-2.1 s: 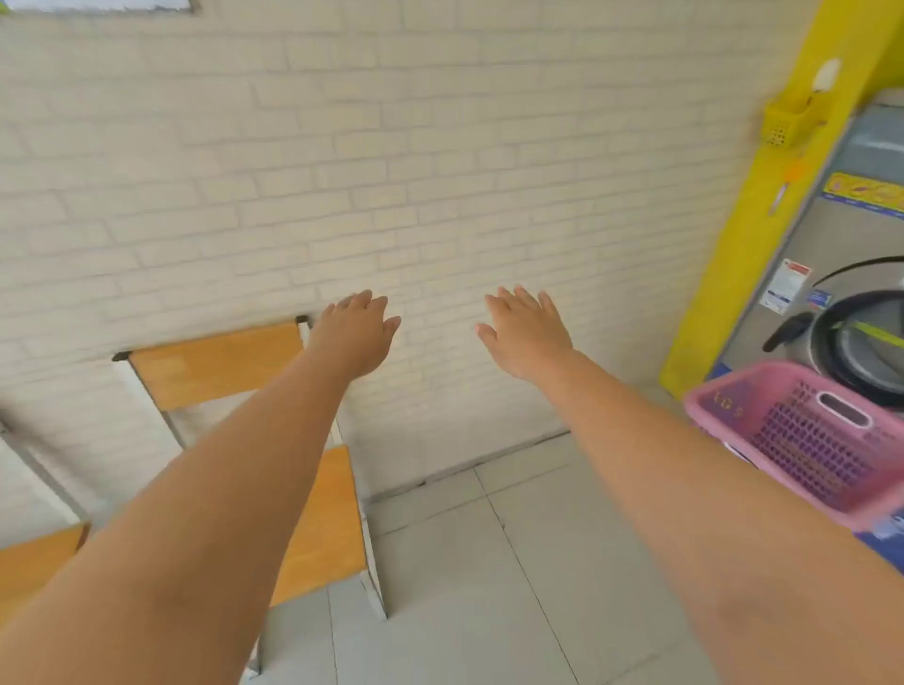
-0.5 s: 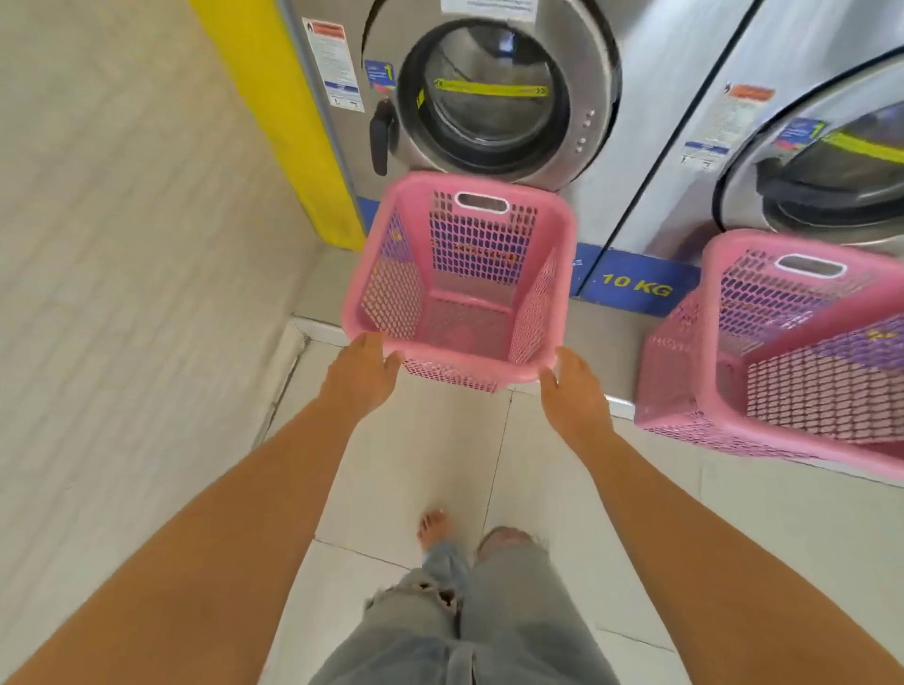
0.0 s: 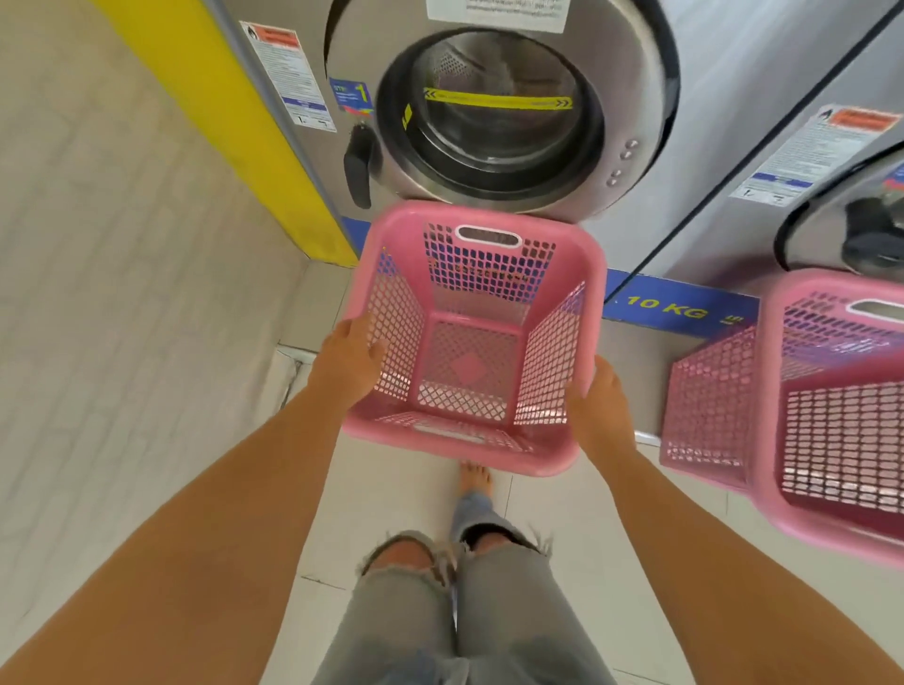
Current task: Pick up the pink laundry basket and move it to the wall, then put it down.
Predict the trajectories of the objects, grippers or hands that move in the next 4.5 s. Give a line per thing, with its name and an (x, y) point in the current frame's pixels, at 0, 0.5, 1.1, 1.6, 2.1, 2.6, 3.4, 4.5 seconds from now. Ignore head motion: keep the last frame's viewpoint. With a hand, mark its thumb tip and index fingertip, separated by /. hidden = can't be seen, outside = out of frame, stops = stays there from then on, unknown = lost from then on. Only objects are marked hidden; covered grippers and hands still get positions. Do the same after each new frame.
pink laundry basket: (472, 343) (471, 342) (465, 347) (429, 369) (331, 477) outside outside outside
left hand: (379, 341)/(369, 320) (386, 315)/(381, 285) (360, 317)/(367, 282) (296, 369)/(295, 330) (161, 577)/(143, 526) outside outside outside
right hand: (573, 385)/(594, 363) (566, 353)/(589, 315) (570, 355)/(571, 315) (540, 353)/(534, 308) (427, 419)/(399, 376) (241, 651)/(189, 624) (184, 684)/(135, 684) (201, 676)/(174, 649)

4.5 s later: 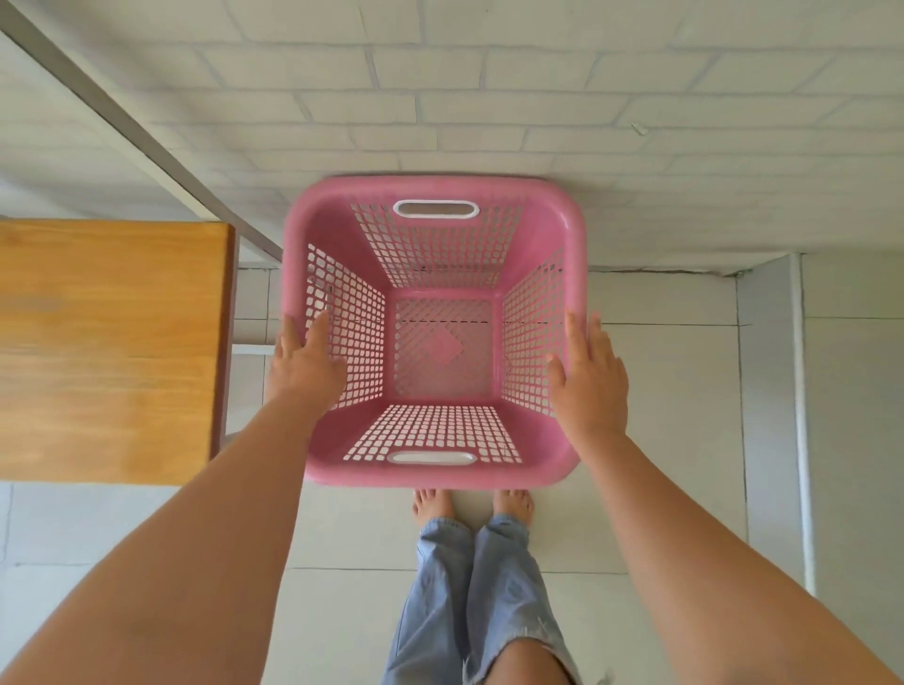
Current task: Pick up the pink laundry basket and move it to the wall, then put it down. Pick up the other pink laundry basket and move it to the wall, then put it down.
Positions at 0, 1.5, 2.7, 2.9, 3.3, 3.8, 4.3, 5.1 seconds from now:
pink laundry basket: (439, 335) (401, 221) stops
left hand: (336, 358)/(319, 311) outside outside outside outside outside outside outside
right hand: (553, 358)/(574, 314) outside outside outside outside outside outside outside

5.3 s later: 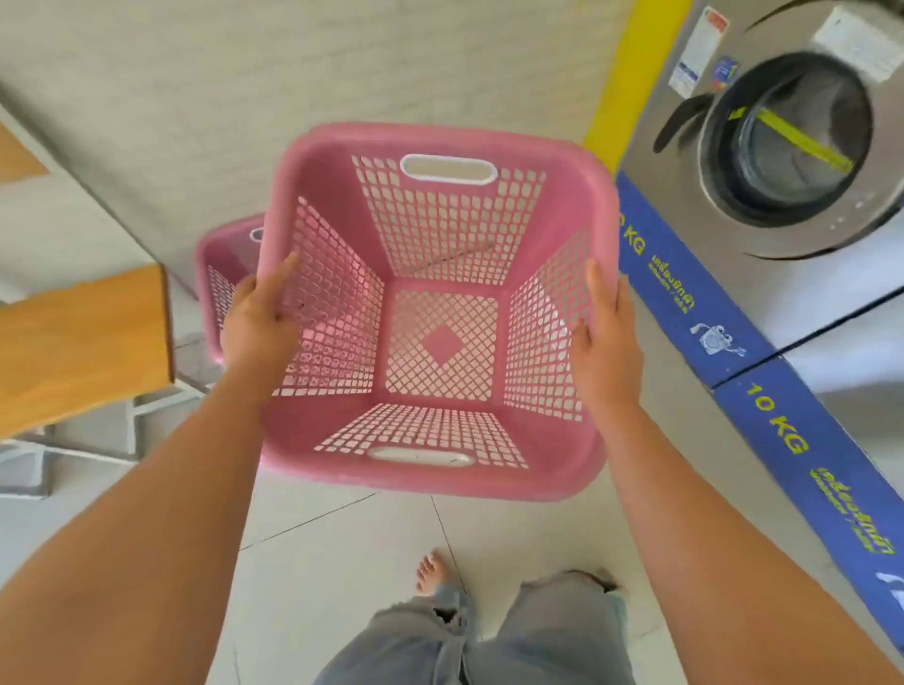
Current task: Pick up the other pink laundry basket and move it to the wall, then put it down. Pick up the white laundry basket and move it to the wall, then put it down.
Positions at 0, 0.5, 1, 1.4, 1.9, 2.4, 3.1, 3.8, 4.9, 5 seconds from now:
pink laundry basket: (442, 321) (244, 215) (229, 208) (255, 237) (275, 267) (279, 275) (284, 285) stops
left hand: (280, 314)/(295, 252) (58, 289)/(25, 220) (91, 232)/(80, 185) (144, 251)/(140, 221) (177, 281)/(178, 253) (227, 280)/(208, 267) (247, 274)/(246, 257) (485, 389)/(498, 367) outside outside
right hand: (583, 325)/(595, 263) (394, 201)/(385, 139) (324, 167)/(312, 128) (330, 199)/(322, 172) (337, 231)/(327, 206) (329, 259)/(335, 243) (359, 288)/(379, 267) (578, 532)/(617, 529) outside outside

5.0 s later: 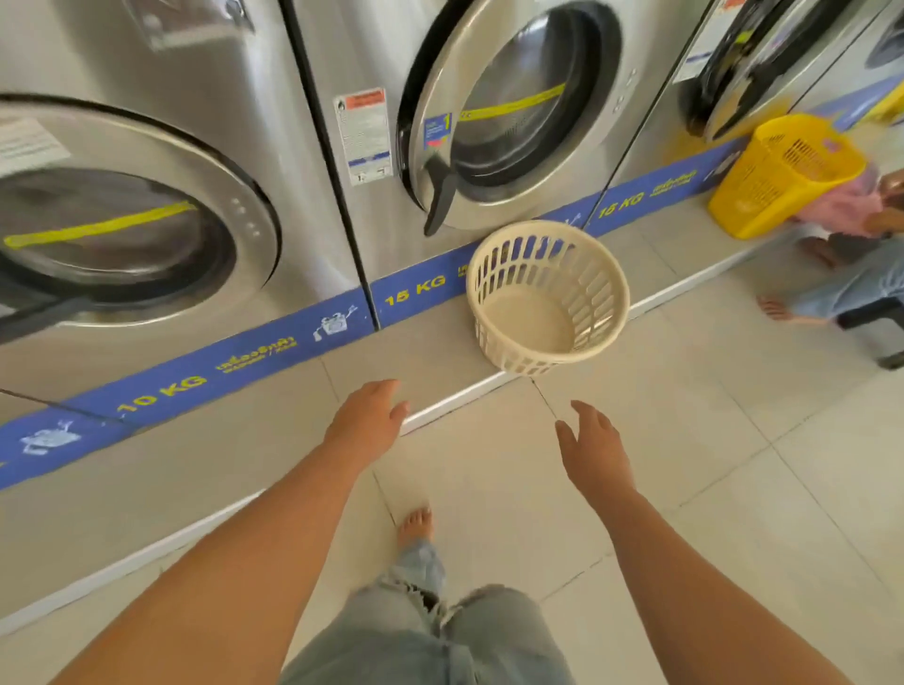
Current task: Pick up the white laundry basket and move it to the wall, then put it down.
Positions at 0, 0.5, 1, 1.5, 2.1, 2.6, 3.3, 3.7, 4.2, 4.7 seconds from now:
round white laundry basket: (542, 301) (542, 301) (535, 303) (524, 317) (512, 360) (430, 483) outside outside outside outside
left hand: (403, 403)/(393, 381) (484, 303)/(464, 293) (509, 302)/(491, 297) (487, 316)/(478, 298) (461, 375)/(452, 350) (354, 624)/(326, 578) outside outside outside outside
right hand: (563, 423)/(575, 404) (621, 302)/(624, 288) (616, 267)/(621, 251) (607, 271)/(594, 252) (600, 300)/(583, 277) (519, 395)/(484, 372) (180, 602)/(109, 613) outside outside outside

